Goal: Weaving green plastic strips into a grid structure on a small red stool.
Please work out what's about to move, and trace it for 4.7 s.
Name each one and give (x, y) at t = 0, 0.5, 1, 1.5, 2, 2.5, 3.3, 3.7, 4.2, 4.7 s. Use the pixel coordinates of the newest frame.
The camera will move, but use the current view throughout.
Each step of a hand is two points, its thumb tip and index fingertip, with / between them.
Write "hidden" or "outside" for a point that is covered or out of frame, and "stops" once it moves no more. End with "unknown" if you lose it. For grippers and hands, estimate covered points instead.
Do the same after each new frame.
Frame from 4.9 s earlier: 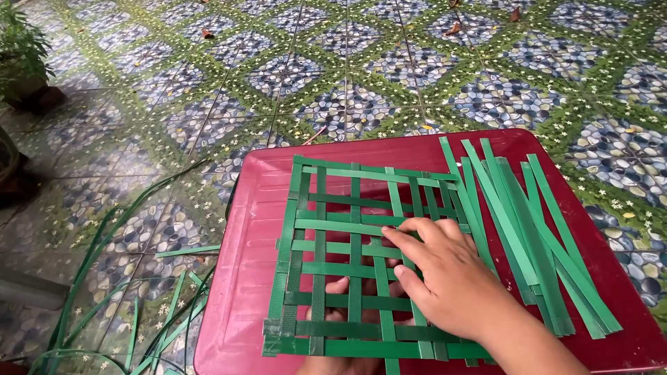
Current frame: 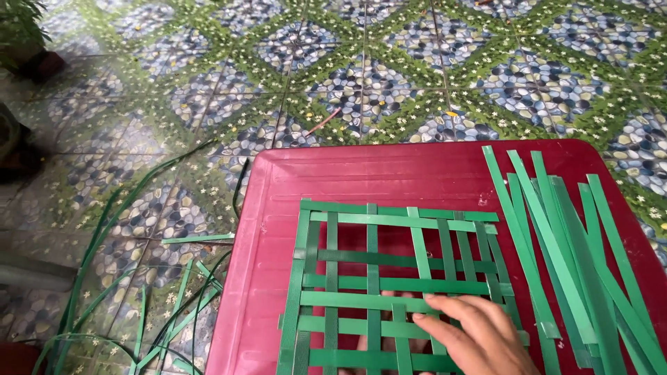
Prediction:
woven green strip grid: (394, 297) (341, 279) hidden (297, 297) (289, 293) (288, 314) (329, 268) (345, 268) (373, 249) (453, 256)
single green plastic strip: (402, 344) (379, 321) (369, 316) (412, 301) (409, 306) (408, 280) (427, 302) (480, 284) (507, 256) (610, 155)
right hand: outside/(413, 318) (494, 342)/(487, 316) (503, 349)/(511, 354) (500, 338)/(496, 357) (494, 339)/(491, 360) (488, 329)/(486, 349) (473, 335)/(463, 348) (590, 310)/(515, 297) (585, 324)/(547, 264) (627, 261)/(607, 184)

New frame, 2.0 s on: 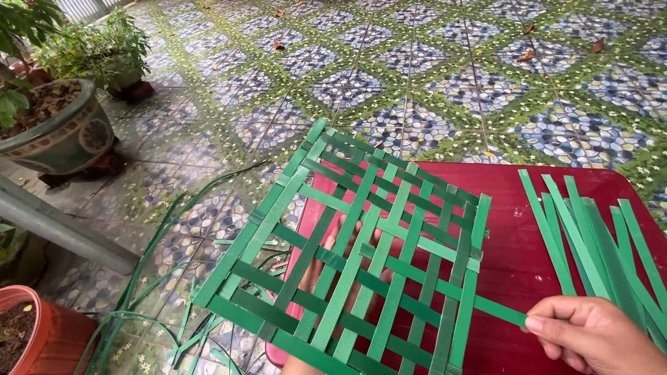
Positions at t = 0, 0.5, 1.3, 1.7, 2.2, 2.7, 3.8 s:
woven green strip grid: (360, 248) (375, 236) (392, 233) (407, 230) (431, 214) (497, 207) (477, 225)
single green plastic strip: (450, 290) (451, 265) (468, 285) (517, 263) (539, 219) (603, 128) (547, 151)
left hand: (318, 254)/(350, 223) (285, 256)/(338, 214) (351, 257)/(366, 250) (372, 258)/(387, 230) (457, 287)/(446, 254) outside (452, 263)/(449, 282)
right hand: (529, 321)/(526, 339) (524, 310)/(522, 328) (510, 314)/(500, 327) (614, 283)/(548, 275) (601, 267)/(573, 234) (618, 195)/(605, 150) (554, 136)/(558, 116)

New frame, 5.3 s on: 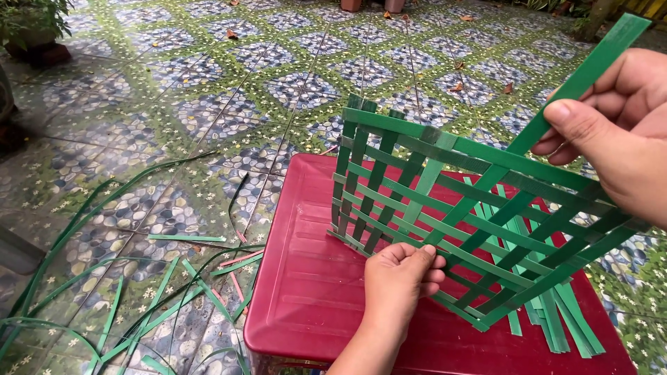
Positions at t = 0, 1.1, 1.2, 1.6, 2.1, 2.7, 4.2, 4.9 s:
woven green strip grid: (459, 214) (454, 208) (453, 209) (450, 211) (454, 212) (449, 212) (481, 187) (487, 193)
single green plastic strip: (497, 172) (488, 175) (488, 176) (481, 181) (473, 192) (462, 203) (501, 182) (508, 179)
left hand: (432, 249)/(431, 261) (409, 259)/(420, 260) (410, 259)/(416, 261) (413, 258)/(413, 267) (409, 258)/(419, 263) (411, 269)/(420, 265) (389, 260)/(399, 243) (389, 258)/(394, 238)
right hand: (549, 104)/(568, 100) (535, 107)/(547, 114) (534, 107)/(548, 116) (522, 120)/(541, 128) (532, 94)/(534, 94) (506, 115)/(510, 124) (592, 86)/(587, 94) (588, 97)/(588, 98)

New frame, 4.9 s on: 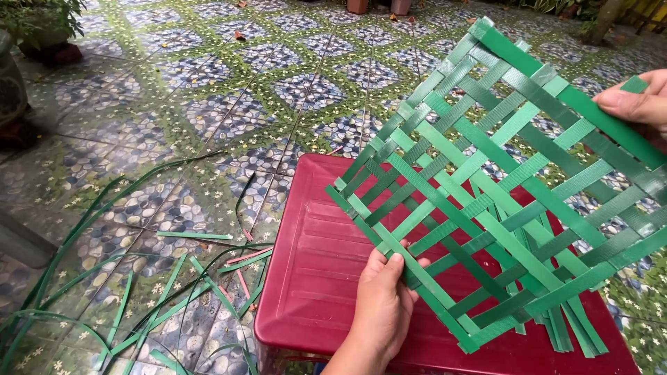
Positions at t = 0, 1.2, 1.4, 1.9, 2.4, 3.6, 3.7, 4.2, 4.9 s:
woven green strip grid: (495, 193) (489, 189) (480, 182) (466, 188) (455, 194) (508, 177) (508, 187) (480, 179) (485, 184)
single green plastic strip: (516, 179) (500, 189) (494, 188) (483, 193) (477, 197) (514, 200) (513, 198) (496, 198) (498, 196)
left hand: (398, 254)/(403, 236) (406, 258)/(412, 247) (404, 258)/(407, 247) (395, 257)/(395, 251) (391, 262)/(394, 251) (415, 258)/(407, 268) (412, 257)/(403, 274) (398, 253)/(396, 256) (395, 249)/(392, 258)
right hand: (596, 100)/(595, 101) (582, 114)/(607, 119) (576, 118)/(598, 115) (565, 130)/(589, 118) (550, 142)/(572, 143) (627, 103)/(618, 113) (624, 105)/(615, 115) (595, 122)/(589, 136) (597, 126)/(593, 141)

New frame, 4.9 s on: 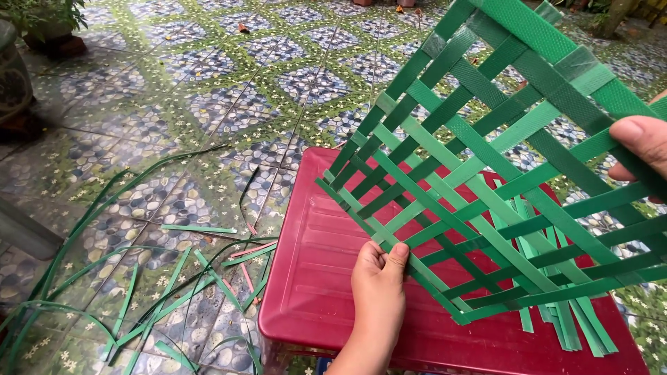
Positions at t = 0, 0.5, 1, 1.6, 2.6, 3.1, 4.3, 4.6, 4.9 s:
woven green strip grid: (495, 177) (479, 174) (508, 204) (470, 235) (469, 242) (466, 237) (464, 234) stops
single green plastic strip: (509, 190) (500, 197) (529, 245) (481, 238) (484, 242) (478, 242) (473, 238) stops
left hand: (402, 243)/(398, 252) (403, 244)/(401, 245) (413, 253)/(413, 238) (382, 237)/(380, 239) (386, 238)/(382, 236) (380, 238)/(379, 241) (377, 237)/(375, 237) (375, 237)/(371, 236) (373, 235)/(367, 235)
right hand: (614, 118)/(608, 133) (610, 131)/(605, 137) (648, 161)/(639, 183) (559, 232)/(553, 242) (543, 241)/(543, 249) stops

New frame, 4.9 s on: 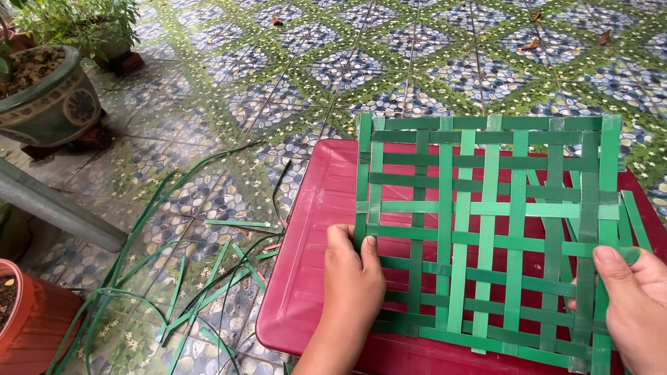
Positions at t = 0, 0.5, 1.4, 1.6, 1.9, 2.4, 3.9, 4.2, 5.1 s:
woven green strip grid: (482, 233) (480, 237) (470, 227) (467, 230) (466, 229) (490, 199) (473, 202) (473, 199) (462, 216)
single green plastic strip: (494, 242) (490, 242) (477, 239) (474, 239) (474, 239) (480, 232) (464, 235) (465, 234) (465, 218)
left hand: (368, 241)/(362, 240) (368, 238)/(363, 236) (367, 233)/(368, 226) (367, 233)/(367, 224) (366, 233)/(369, 226) (360, 223)/(362, 222) (372, 244)/(364, 239) (371, 246)/(363, 241) (366, 237)/(413, 237)
right hand: (602, 244)/(597, 257) (595, 249)/(604, 261) (586, 264)/(608, 251) (581, 263)/(599, 249) (570, 267)/(612, 295) (604, 249)/(588, 233) (556, 275)/(559, 283) (553, 275)/(574, 294) (583, 265)/(593, 248)

